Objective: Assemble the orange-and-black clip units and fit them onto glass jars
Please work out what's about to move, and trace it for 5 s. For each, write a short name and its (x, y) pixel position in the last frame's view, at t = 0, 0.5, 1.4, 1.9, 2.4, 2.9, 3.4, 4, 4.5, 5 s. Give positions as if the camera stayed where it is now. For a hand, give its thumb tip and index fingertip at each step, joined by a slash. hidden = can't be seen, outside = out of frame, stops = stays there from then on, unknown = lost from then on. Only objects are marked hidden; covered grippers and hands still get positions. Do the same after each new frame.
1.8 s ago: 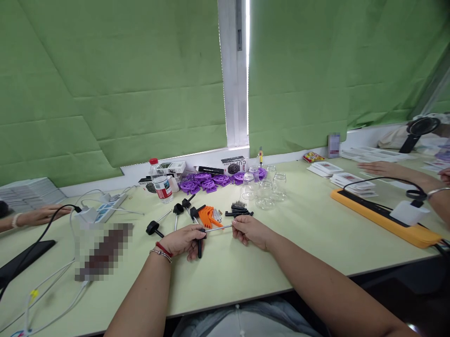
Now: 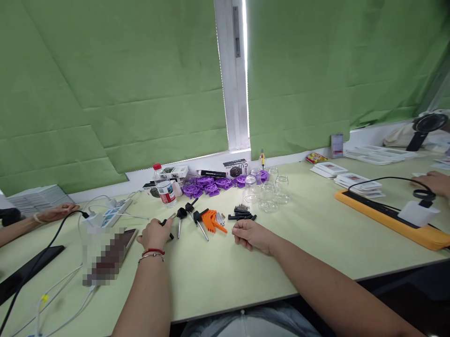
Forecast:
black pour spout with metal tube: (181, 214) (181, 214) (177, 206) (233, 221) (220, 230) (210, 250) (205, 248) stops
left hand: (171, 218)/(162, 224) (175, 218)/(166, 218) (177, 217)/(179, 221) (220, 228)/(219, 235) (232, 247)/(230, 248) (219, 245)/(220, 248) (214, 247)/(213, 247) (214, 248)/(213, 247) (212, 246)/(212, 245) (211, 245)/(213, 244)
right hand: (231, 231)/(235, 236) (232, 232)/(235, 236) (231, 233)/(235, 236) (241, 215)/(231, 221) (228, 237)/(223, 245) (230, 238)/(227, 238) (225, 213)/(225, 215) (224, 215)/(225, 218) (236, 223)/(238, 222) (239, 235)/(241, 232)

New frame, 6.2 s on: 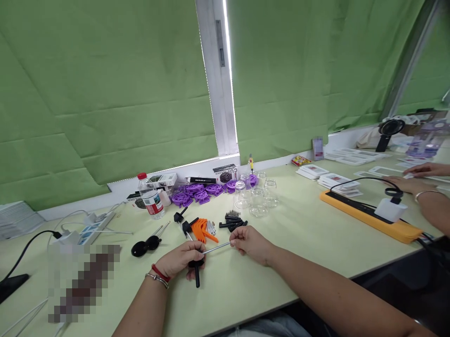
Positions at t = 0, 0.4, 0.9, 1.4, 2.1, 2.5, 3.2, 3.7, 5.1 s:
right hand: (230, 244)/(232, 242) (231, 240)/(233, 242) (230, 235)/(236, 246) (230, 234)/(234, 242) (229, 237)/(235, 246) (228, 237)/(231, 240) (229, 241)/(232, 239) (229, 239)/(233, 242) (229, 244)/(233, 245)

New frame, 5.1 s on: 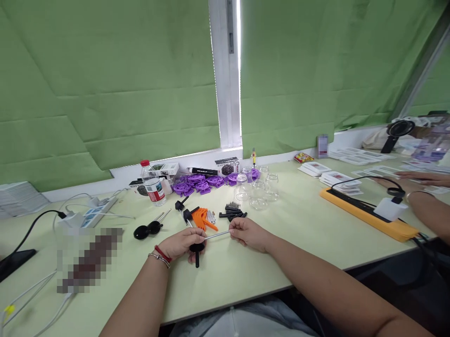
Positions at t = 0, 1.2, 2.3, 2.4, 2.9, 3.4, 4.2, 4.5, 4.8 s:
black pour spout with metal tube: (198, 245) (164, 222) (160, 224) stops
black pour spout with metal tube: (188, 216) (188, 216) (188, 216) (188, 216) (185, 218) (175, 213) (179, 225) (189, 231) (196, 232)
left hand: (205, 240)/(207, 241) (171, 214)/(166, 221) (191, 216)/(193, 210) (188, 216)/(192, 212) (186, 221)/(193, 216) (183, 210)/(182, 205) (189, 211)/(184, 223) (198, 216)/(193, 229) (194, 212)/(198, 226)
right hand: (228, 232)/(232, 233) (226, 235)/(229, 236) (226, 237)/(229, 237) (226, 237)/(229, 237) (226, 238)/(228, 236) (217, 211)/(215, 213) (214, 205)/(214, 208) (217, 218)/(218, 220) (217, 223)/(220, 227)

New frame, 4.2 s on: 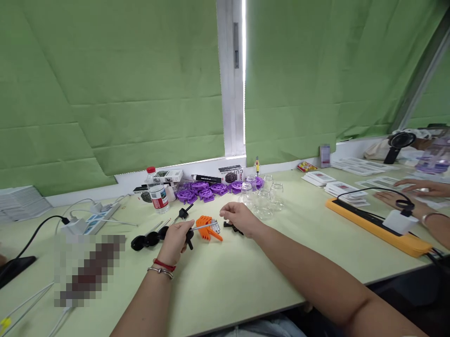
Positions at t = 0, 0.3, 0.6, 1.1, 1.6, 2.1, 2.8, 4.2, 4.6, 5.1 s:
black pour spout with metal tube: (188, 234) (199, 241) (206, 242) (205, 256) (207, 255) (208, 255) (205, 248) stops
left hand: (195, 219)/(189, 231) (204, 224)/(199, 238) (201, 221)/(204, 234) (161, 229)/(203, 256) (162, 230)/(198, 260) (188, 222)/(186, 233) (215, 243)/(210, 253) stops
right hand: (221, 214)/(220, 216) (224, 227)/(225, 230) (224, 233)/(227, 236) (224, 238)/(227, 244) (224, 239)/(228, 243) (224, 239)/(228, 242) (235, 226)/(238, 228) (235, 238)/(236, 237) (233, 236)/(237, 240) (231, 232)/(236, 240)

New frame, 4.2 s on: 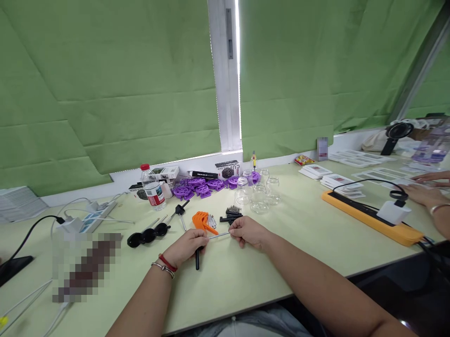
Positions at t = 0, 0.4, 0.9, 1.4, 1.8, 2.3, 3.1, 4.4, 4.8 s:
right hand: (230, 233)/(231, 233) (228, 232)/(232, 235) (227, 227)/(231, 235) (225, 225)/(232, 237) (226, 227)/(229, 230) (226, 225)/(231, 234) (227, 231)/(229, 231) stops

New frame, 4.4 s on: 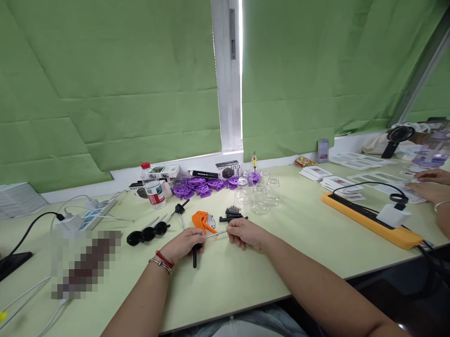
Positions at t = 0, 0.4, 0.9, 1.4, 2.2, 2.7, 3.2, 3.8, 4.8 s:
black pour spout with metal tube: (196, 245) (196, 245) (195, 245) (194, 246) (157, 228) (156, 227) (158, 228) stops
black pour spout with metal tube: (179, 209) (179, 209) (179, 209) (179, 209) (179, 209) (179, 209) (179, 209) (179, 210) (215, 245)
left hand: (209, 238)/(205, 247) (208, 238)/(204, 247) (208, 239)/(205, 247) (207, 240)/(204, 248) (162, 222)/(159, 224) (163, 227)/(158, 226) (179, 220)/(176, 215) (182, 225)/(185, 228) (196, 226)/(197, 224)
right hand: (225, 230)/(231, 235) (225, 231)/(228, 232) (226, 231)/(230, 237) (225, 232)/(230, 238) (226, 222)/(227, 235) (226, 222)/(228, 235) (225, 222)/(228, 236) (224, 222)/(227, 236) (227, 217)/(220, 223)

